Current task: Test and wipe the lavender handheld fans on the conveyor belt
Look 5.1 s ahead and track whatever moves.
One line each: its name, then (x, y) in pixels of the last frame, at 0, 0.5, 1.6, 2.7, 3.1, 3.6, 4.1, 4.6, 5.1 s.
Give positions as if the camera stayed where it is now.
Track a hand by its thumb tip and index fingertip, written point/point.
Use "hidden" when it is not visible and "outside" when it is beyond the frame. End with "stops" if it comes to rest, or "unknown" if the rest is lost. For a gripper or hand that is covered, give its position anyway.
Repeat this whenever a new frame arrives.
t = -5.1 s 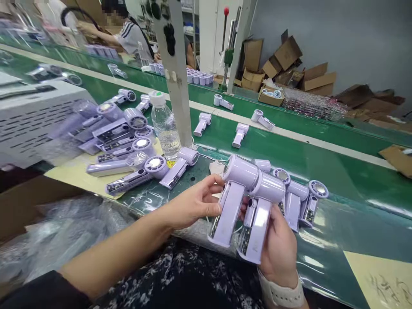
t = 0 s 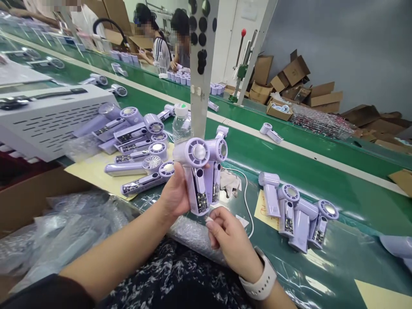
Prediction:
lavender handheld fan: (194, 172) hidden (189, 168) hidden (209, 171) hidden hidden hidden hidden
lavender handheld fan: (216, 167) (225, 167) (205, 167) (214, 194) (251, 191) (259, 201) (258, 203) stops
white charging cable: (250, 227) (243, 209) (228, 236) stops
small white wiping cloth: (230, 182) (230, 182) (226, 179) (233, 187) (239, 191) stops
left hand: (181, 162)/(208, 168) (189, 171)/(219, 183) (166, 164)/(198, 178) (173, 173)/(201, 202) (203, 179)/(215, 176) (227, 208)/(226, 191) (226, 212)/(232, 190) (228, 201)/(226, 195) (231, 200)/(228, 193)
right hand: (204, 221)/(205, 226) (222, 214)/(214, 231) (227, 189)/(225, 189) (241, 172)/(247, 161) (234, 208)/(237, 187) (249, 215)/(246, 202) (251, 219)/(246, 206) (251, 213)/(243, 208) (256, 210)/(246, 207)

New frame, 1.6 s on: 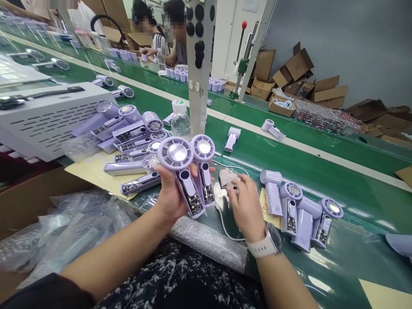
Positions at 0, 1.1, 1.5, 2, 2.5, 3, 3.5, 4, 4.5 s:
lavender handheld fan: (182, 172) (184, 195) (202, 169) (221, 184) (221, 189) (222, 188) (224, 188) (229, 193) (239, 203)
lavender handheld fan: (205, 167) (210, 194) (252, 192) (262, 203) (262, 205) (259, 207) (261, 207) (269, 215) (274, 220)
small white wiping cloth: (227, 179) (234, 187) (240, 191) stops
left hand: (163, 165)/(197, 178) (170, 174)/(200, 203) (202, 179)/(215, 176) (227, 209)/(227, 191) (227, 213)/(232, 191) (228, 201)/(226, 195) (231, 201)/(229, 194) (230, 189)/(226, 190) (236, 199)/(236, 190)
right hand: (227, 188)/(226, 188) (242, 171)/(248, 160) (234, 209)/(238, 187) (251, 216)/(247, 202) (253, 220)/(247, 207) (252, 214)/(244, 208) (257, 210)/(247, 208) (278, 207)/(250, 210) (284, 215)/(264, 210)

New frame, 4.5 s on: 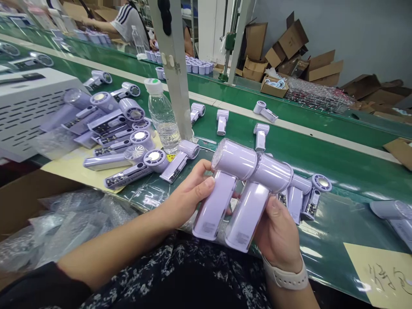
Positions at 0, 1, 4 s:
lavender handheld fan: (222, 185) (231, 191) (210, 185)
left hand: (218, 180)/(222, 173) (225, 202)/(233, 175) (206, 153)/(207, 146)
right hand: (270, 192)/(251, 189) (278, 194)/(271, 178) unknown

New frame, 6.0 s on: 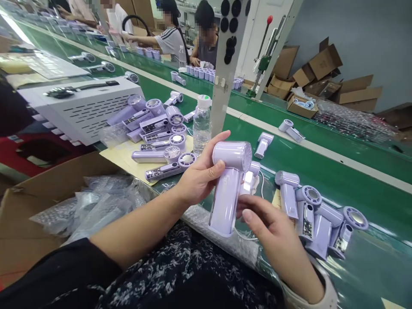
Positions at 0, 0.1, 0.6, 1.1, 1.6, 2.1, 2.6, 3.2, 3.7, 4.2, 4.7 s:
lavender handheld fan: (229, 183) (234, 184) (245, 190) (330, 216) outside stops
lavender handheld fan: (263, 144) (263, 144) (263, 144) (263, 144) (283, 145) (292, 134) (222, 175) (223, 182) (229, 196) (217, 175) (222, 164)
lavender handheld fan: (348, 230) (348, 230) (348, 230) (348, 230) (348, 230) (360, 230) (244, 180) (246, 187) (246, 211) (239, 180) (244, 163)
white charging cable: (248, 238) (248, 238) (248, 238) (248, 238) (248, 238) (248, 238) (248, 238) (248, 238) (248, 238) (272, 217) (271, 214)
small white wiping cloth: (249, 184) (249, 184) (249, 184) (249, 184) (249, 184) (249, 184) (255, 182) (268, 177) (271, 182) (264, 197) (264, 197)
left hand: (231, 160)/(228, 133) (239, 161)/(235, 138) (256, 173)/(249, 147) (266, 188)/(270, 167) (287, 169)/(285, 159) (294, 148)/(289, 139) (212, 161)/(233, 178) (212, 167)/(229, 197) (218, 181)/(231, 216) (200, 164)/(224, 191) (201, 150)/(231, 169)
right hand: (244, 206)/(236, 199) (245, 210)/(229, 205) (244, 224)/(233, 207) (352, 247)/(335, 231) (371, 243)/(375, 239) (349, 236)/(339, 243) (253, 189)/(242, 187) (265, 182)/(262, 186) (259, 177)/(248, 175) (238, 211)/(237, 215) (235, 215)/(229, 219)

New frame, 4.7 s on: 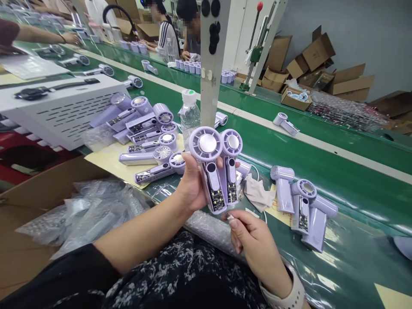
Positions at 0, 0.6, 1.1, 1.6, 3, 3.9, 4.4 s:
lavender handheld fan: (210, 165) (218, 167) (214, 170) (217, 171) (204, 173) (231, 189) (232, 192)
lavender handheld fan: (231, 163) (243, 165) (242, 166) (241, 168) (217, 168) (259, 183) (261, 184)
white charging cable: (263, 215) (256, 182) (256, 181) (257, 182) (254, 165) stops
small white wiping cloth: (258, 194) (258, 194) (258, 194) (258, 194) (270, 183) (266, 188) (266, 188)
left hand: (185, 151)/(221, 169) (196, 155)/(231, 176) (189, 160)/(227, 180) (193, 157)/(227, 173) (191, 166)/(216, 180) (219, 180)/(248, 204) (223, 186)/(247, 205)
right hand: (228, 216)/(223, 219) (232, 214)/(222, 227) (239, 210)/(232, 230) (243, 213)/(234, 224) (247, 195)/(248, 195) (246, 204)/(241, 209) (246, 207)/(241, 212)

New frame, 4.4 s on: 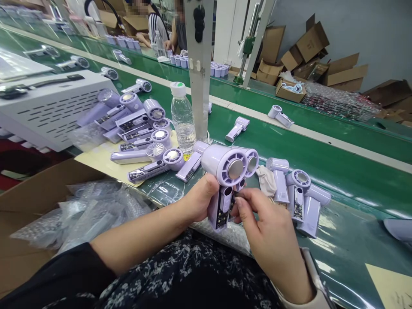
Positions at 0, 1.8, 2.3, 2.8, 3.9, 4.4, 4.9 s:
lavender handheld fan: (223, 183) hidden (221, 153) (216, 148) (175, 187) (176, 184) (178, 181)
lavender handheld fan: (247, 170) (214, 171) (312, 126) (292, 110) stops
lavender handheld fan: (237, 129) (237, 129) (237, 129) (237, 129) (237, 129) (237, 129) (233, 142)
right hand: (240, 198)/(235, 204) (207, 186)/(215, 172) (307, 132)/(309, 134) (300, 122)/(300, 119) (213, 97)/(217, 101) (205, 58)/(211, 59) unknown

